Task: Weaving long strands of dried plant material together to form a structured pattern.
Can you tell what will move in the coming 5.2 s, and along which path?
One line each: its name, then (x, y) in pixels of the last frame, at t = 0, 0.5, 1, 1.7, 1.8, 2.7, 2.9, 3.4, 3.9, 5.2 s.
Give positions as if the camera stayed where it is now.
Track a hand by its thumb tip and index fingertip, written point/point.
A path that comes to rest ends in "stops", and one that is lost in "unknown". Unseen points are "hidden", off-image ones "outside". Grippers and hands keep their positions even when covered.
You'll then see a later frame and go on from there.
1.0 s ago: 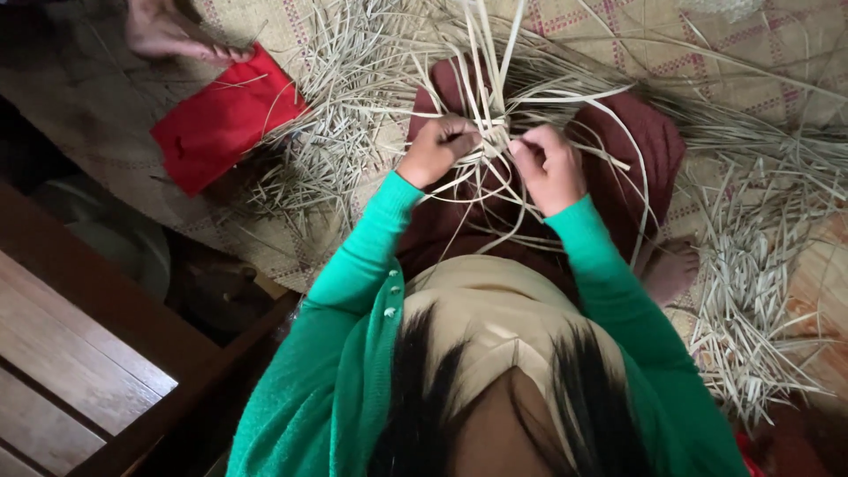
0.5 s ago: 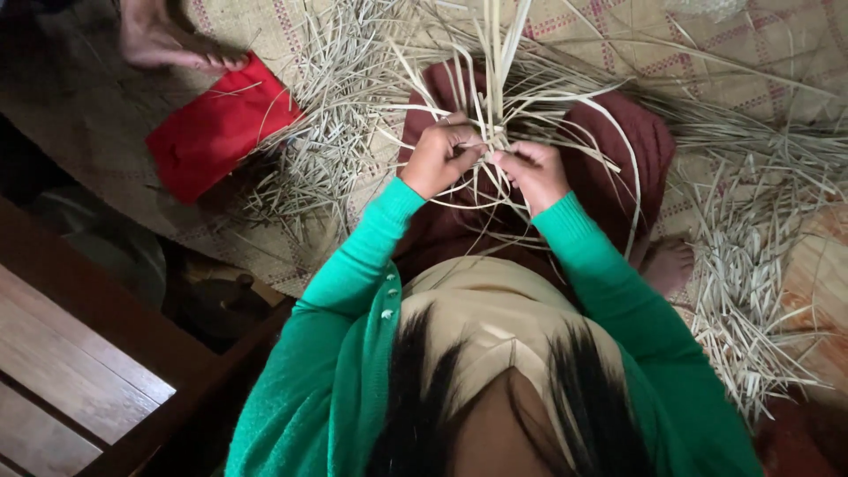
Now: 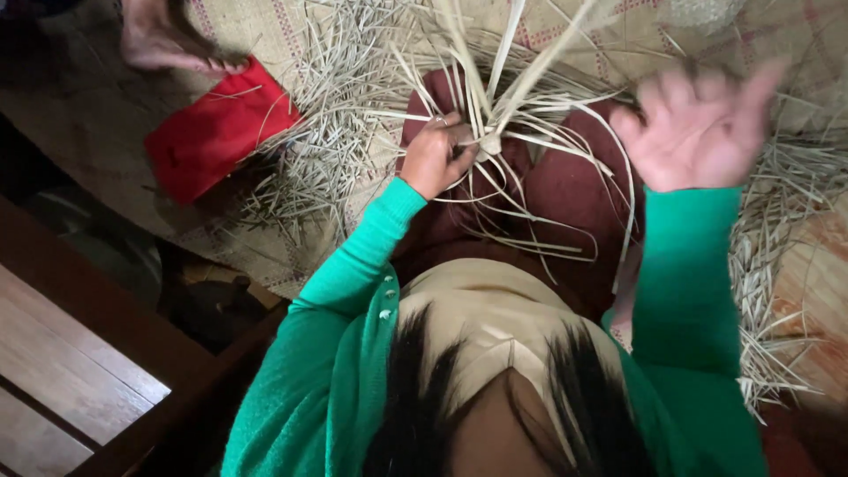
woven straw piece with long loose strands: (489, 143) (485, 145) (482, 157) (478, 161) (477, 162) (473, 162) (471, 167) (477, 154) (465, 159) (461, 148)
left hand: (471, 152)/(471, 144) (469, 149)/(470, 153) (466, 160)/(471, 163) (467, 176)/(469, 170) (464, 173)/(467, 179) (467, 179)/(466, 180) (460, 179)/(467, 180) (468, 166)/(465, 177) (457, 170)/(457, 183) (455, 132)/(451, 146)
right hand: (778, 65)/(716, 98) (558, 169)/(551, 159) (519, 174)/(503, 148) (472, 174)/(476, 171) (472, 176)/(471, 175) (472, 176)/(472, 164) (473, 174)/(472, 174) (481, 177)/(477, 173) (471, 175)/(467, 183) (465, 170)/(460, 152)

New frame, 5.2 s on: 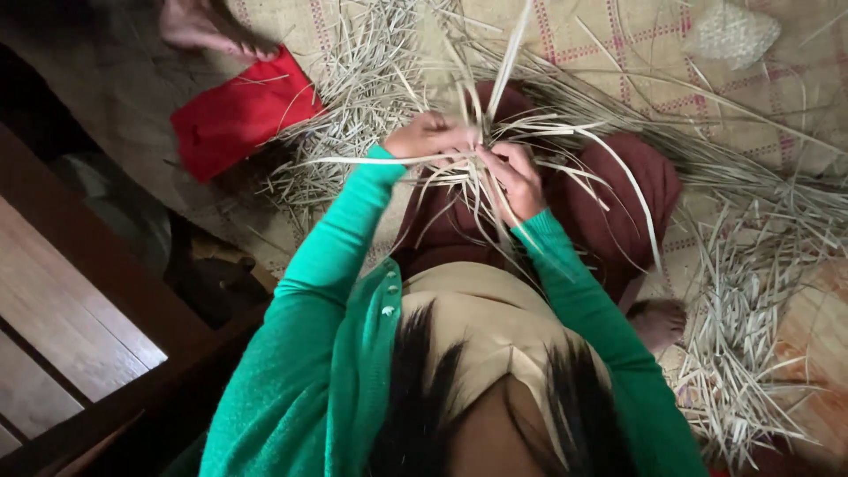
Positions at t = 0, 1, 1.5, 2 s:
left hand: (472, 131)/(466, 145) (467, 148)/(466, 144) (471, 144)/(473, 141) (474, 150)/(476, 146)
right hand: (477, 169)/(475, 151) (483, 162)/(470, 151) (480, 141)/(480, 133) (484, 146)/(485, 136)

